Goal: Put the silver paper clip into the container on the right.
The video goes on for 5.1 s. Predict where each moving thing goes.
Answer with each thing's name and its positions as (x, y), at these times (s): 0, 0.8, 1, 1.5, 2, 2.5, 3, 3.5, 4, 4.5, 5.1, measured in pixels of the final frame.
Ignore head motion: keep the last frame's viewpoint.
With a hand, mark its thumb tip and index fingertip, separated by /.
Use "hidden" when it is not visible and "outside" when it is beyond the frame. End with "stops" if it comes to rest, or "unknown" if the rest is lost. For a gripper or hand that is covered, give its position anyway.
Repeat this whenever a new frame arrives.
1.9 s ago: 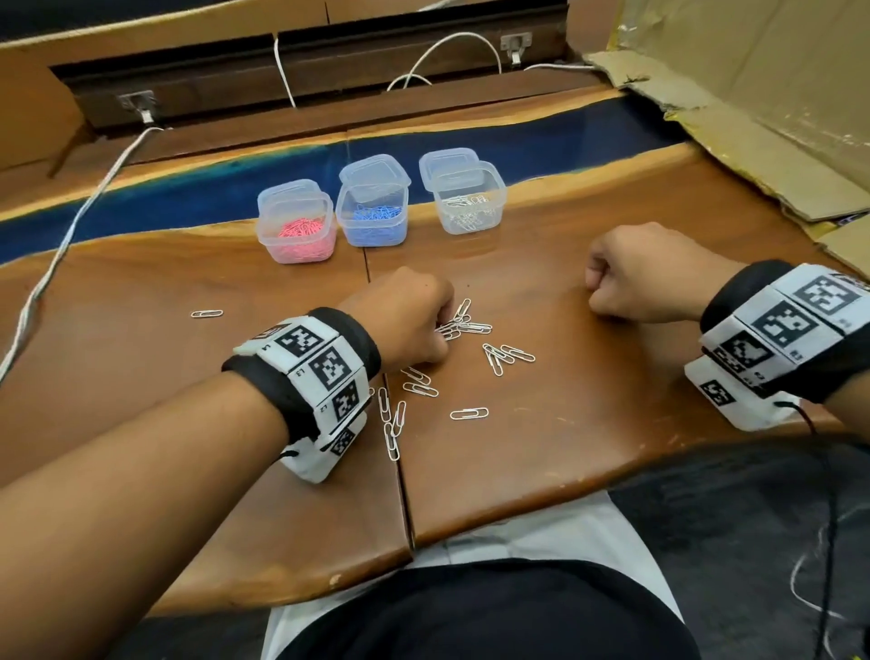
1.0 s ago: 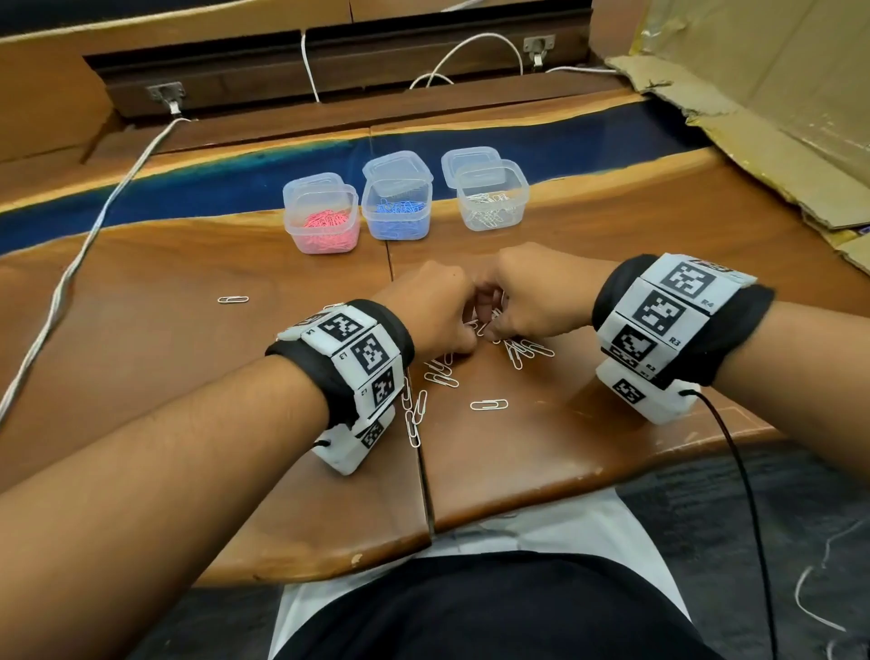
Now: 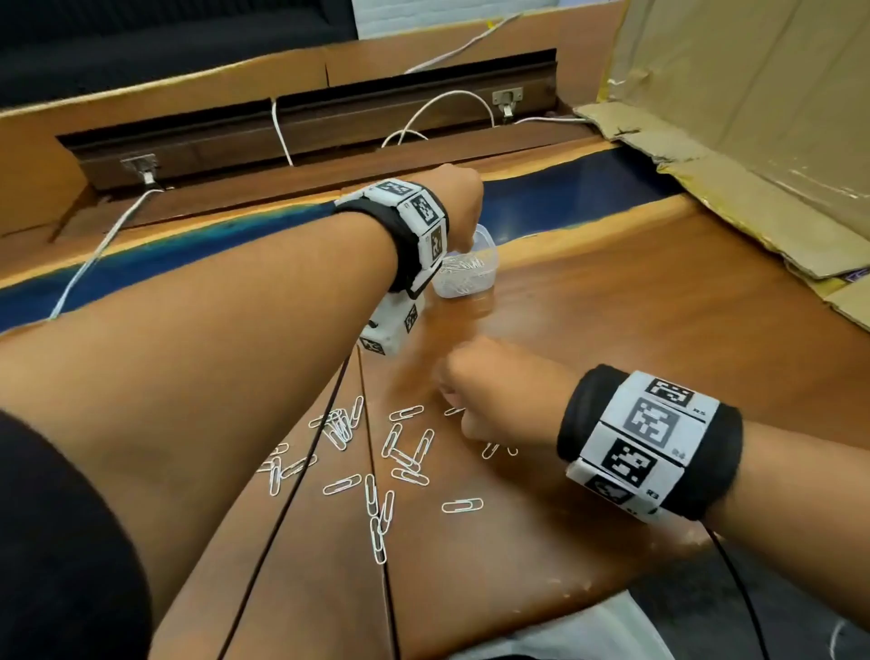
bunch of silver paper clips: (464, 368) (462, 303) hidden hidden hidden hidden hidden hidden hidden hidden hidden
bunch of silver paper clips: (496, 450) (496, 450) (496, 450) (496, 450) (475, 428) (478, 417) (452, 421) (458, 266) hidden hidden hidden
left hand: (469, 245)/(460, 241) (416, 455)/(422, 426) (414, 439)/(413, 433) (395, 435)/(417, 424) (390, 392)/(413, 400) (430, 450)/(406, 441) (413, 439)/(402, 438) (409, 320)/(407, 355) (481, 231)/(476, 233) (402, 431)/(389, 395) (367, 505)/(350, 409)
right hand: (479, 398)/(476, 398) (477, 310)/(469, 302) (473, 240)/(469, 234) (502, 415)/(489, 373) (495, 427)/(491, 425) (487, 404)/(477, 397) (473, 410)/(488, 414) (452, 260)/(464, 265) (505, 318)/(523, 318) (513, 437)/(519, 442) (405, 466)/(385, 391)

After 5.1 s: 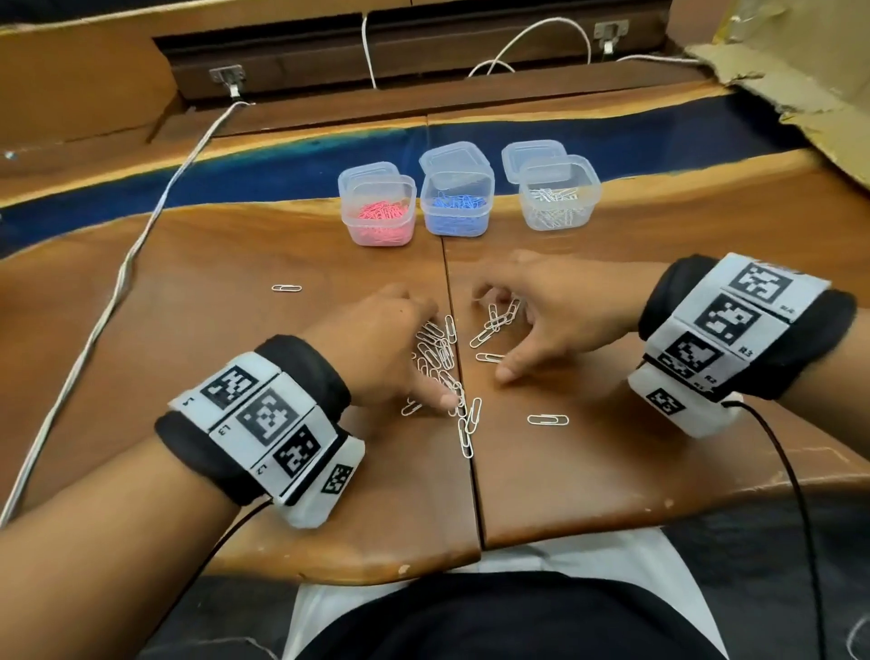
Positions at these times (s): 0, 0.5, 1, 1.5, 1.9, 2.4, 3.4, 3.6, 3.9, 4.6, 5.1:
silver paper clip: (548, 419) (548, 419) (548, 419) (548, 419) (548, 419) (548, 419) (539, 429) (538, 433) (508, 401) hidden hidden
bunch of silver paper clips: (435, 350) (441, 354) (440, 355) (397, 338) (410, 293) hidden hidden hidden hidden hidden hidden
bunch of silver paper clips: hidden hidden hidden (382, 369) (382, 369) (382, 369) (380, 368) (386, 363) (381, 366) (409, 389) (414, 383)
left hand: (457, 406)/(438, 323) (440, 367)/(435, 352) (430, 358)/(433, 340) (388, 334)/(379, 337) (417, 297)/(397, 304) (553, 144)/(540, 147) (378, 385)/(403, 353) (374, 367)/(377, 363) (375, 364)/(363, 374) (423, 401)/(399, 377) (392, 384)/(394, 385)
right hand: (495, 377)/(476, 308) (471, 350)/(468, 344) (452, 355)/(460, 349) (437, 362)/(440, 355) (464, 309)/(455, 303) (585, 129)/(581, 130) (541, 425)/(548, 433) (538, 421)/(540, 425) (487, 382)/(481, 374) (454, 378)/(456, 383) (482, 352)/(480, 355)

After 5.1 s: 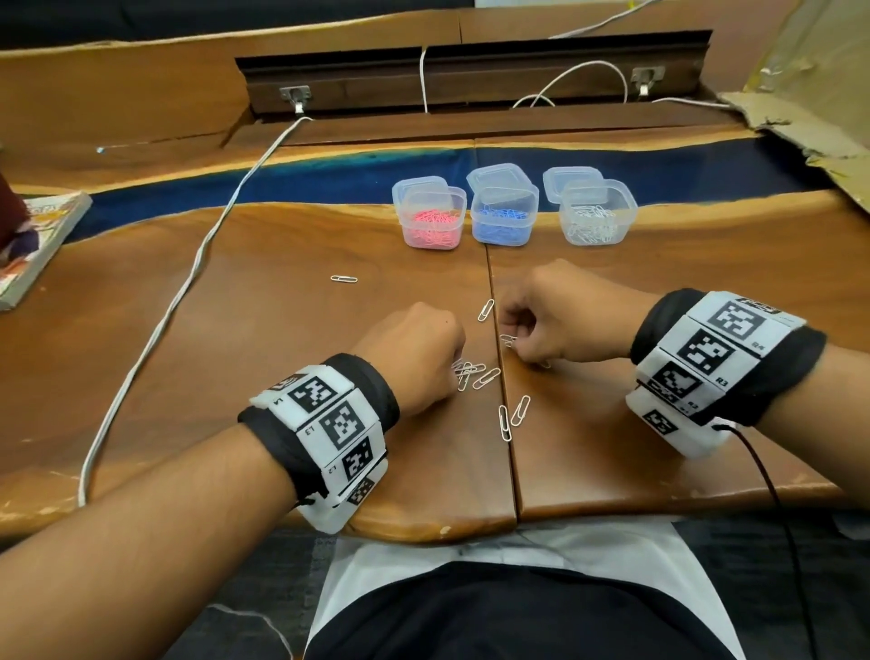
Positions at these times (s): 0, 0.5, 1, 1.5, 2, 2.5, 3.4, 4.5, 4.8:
bunch of silver paper clips: (459, 367) (497, 257) hidden hidden hidden hidden hidden hidden hidden
left hand: (440, 366)/(441, 368) (494, 264)/(488, 273) (624, 188)/(610, 181) (547, 261)/(538, 264) (548, 251)/(541, 253) (524, 285)/(509, 286) (352, 273)/(348, 277) (401, 307)/(382, 324) (408, 350)/(388, 358)
right hand: (525, 343)/(523, 345) (597, 181)/(599, 178) (621, 224)/(611, 230) (592, 261)/(567, 251) (592, 286)/(575, 287) (589, 315)/(589, 315) (530, 311)/(542, 308) (539, 290)/(533, 286) (512, 291)/(513, 295)

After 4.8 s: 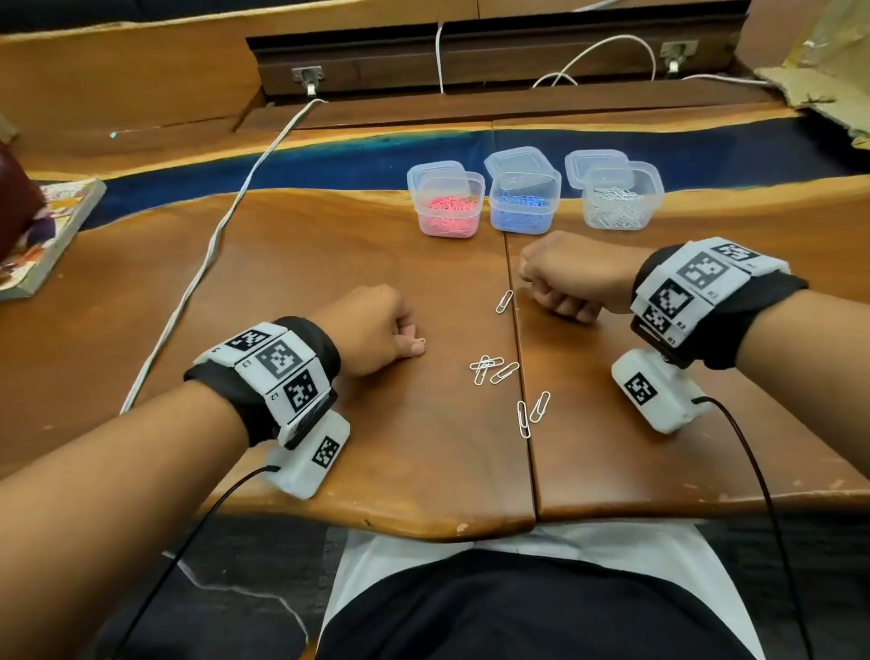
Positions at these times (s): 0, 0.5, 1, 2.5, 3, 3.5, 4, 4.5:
left hand: (424, 342)/(403, 350) (439, 322)/(432, 320) (473, 317)/(473, 324) (514, 373)/(484, 359) (495, 358)/(482, 370) (438, 283)/(413, 296) (408, 264)/(418, 278) (442, 288)/(418, 303)
right hand: (532, 282)/(533, 287) (493, 292)/(511, 292) (522, 314)/(519, 310) (561, 351)/(528, 329) (520, 428)/(518, 404) (507, 388)/(534, 388) (476, 281)/(483, 285) (461, 293)/(488, 298)

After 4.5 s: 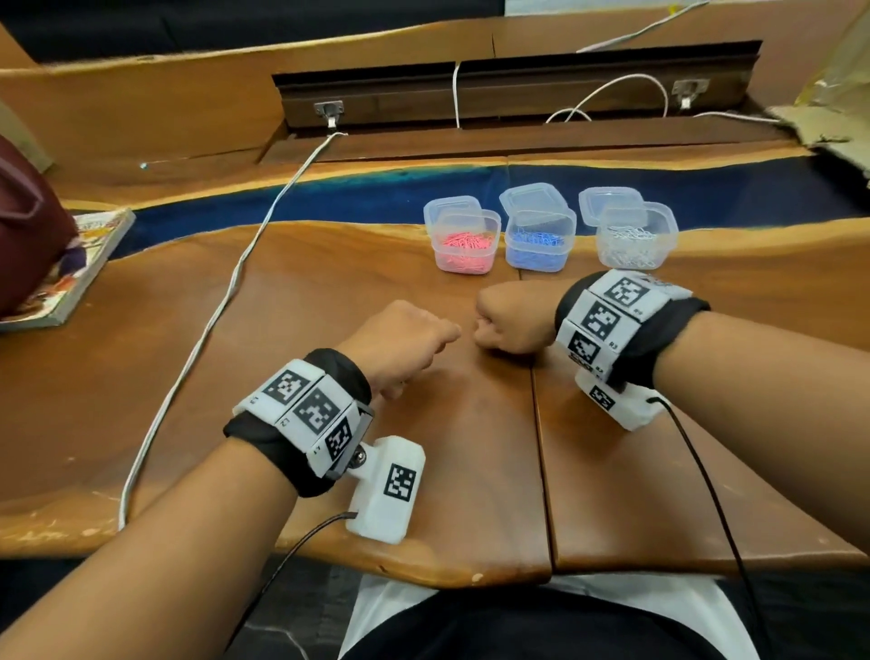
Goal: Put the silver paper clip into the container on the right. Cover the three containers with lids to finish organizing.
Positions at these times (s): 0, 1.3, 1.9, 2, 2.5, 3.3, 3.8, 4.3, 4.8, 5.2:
clear container of silver paper clips: (636, 240) (636, 240) (639, 242) (640, 243) (669, 310) (662, 336) (662, 333) stops
clear container of blue paper clips: (540, 241) (540, 241) (540, 241) (540, 241) (540, 241) (540, 241) (540, 241) (551, 241) (544, 251) (565, 271)
clear plastic lid: (610, 204) (610, 204) (599, 204) (601, 205) (686, 250) (665, 317) stops
clear plastic lid: (534, 201) (534, 201) (534, 201) (534, 201) (534, 201) (534, 201) (534, 201) (534, 201) (531, 200) (578, 190)
left hand: (459, 329)/(436, 345) (651, 204)/(640, 204) (647, 264)/(616, 222) (654, 264)/(621, 221) (686, 336)/(656, 266) (669, 313)/(647, 262) (650, 301)/(636, 259) (561, 252)/(548, 184) (557, 264)/(534, 206) (575, 292)/(549, 227)
right hand: (476, 332)/(503, 337) (703, 188)/(690, 188) (612, 223)/(597, 173) (613, 223)/(599, 179) (701, 274)/(677, 227) (664, 349)/(634, 278) (669, 346)/(642, 265) (610, 219)/(591, 169) (541, 227)/(525, 189) (576, 215)/(576, 187)

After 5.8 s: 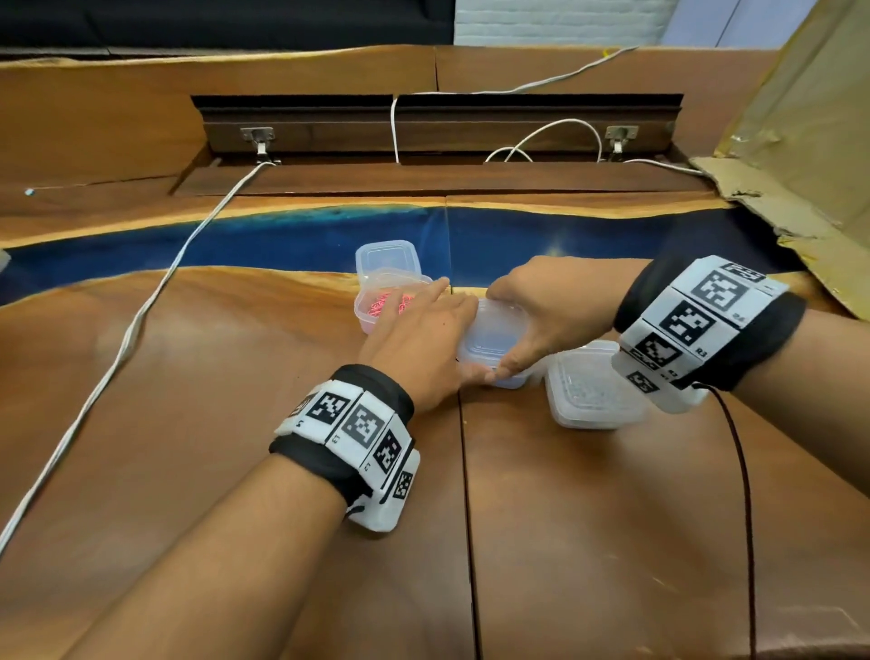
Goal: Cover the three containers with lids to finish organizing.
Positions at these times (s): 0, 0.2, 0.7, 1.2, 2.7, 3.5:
clear container of blue paper clips: (496, 350) (503, 357) (511, 363) (509, 358) (524, 384) (524, 384)
clear container of pink paper clips: (383, 302) (383, 302) (383, 302) (383, 302) (414, 334) (409, 387)
clear plastic lid: (492, 331) (501, 337) (511, 350) (509, 342) (527, 374) (527, 374)
clear plastic lid: (387, 260) (387, 260) (387, 260) (387, 260) (420, 255) (406, 369)
left hand: (506, 367)/(480, 312) (504, 372)/(477, 295) (510, 384)/(491, 298) (499, 406)/(489, 299) (423, 365)/(400, 286) (406, 409)/(400, 327)
right hand: (488, 375)/(508, 324) (484, 386)/(510, 328) (490, 384)/(500, 333) (488, 381)/(488, 328) (426, 285)/(419, 249) (417, 419)/(422, 361)

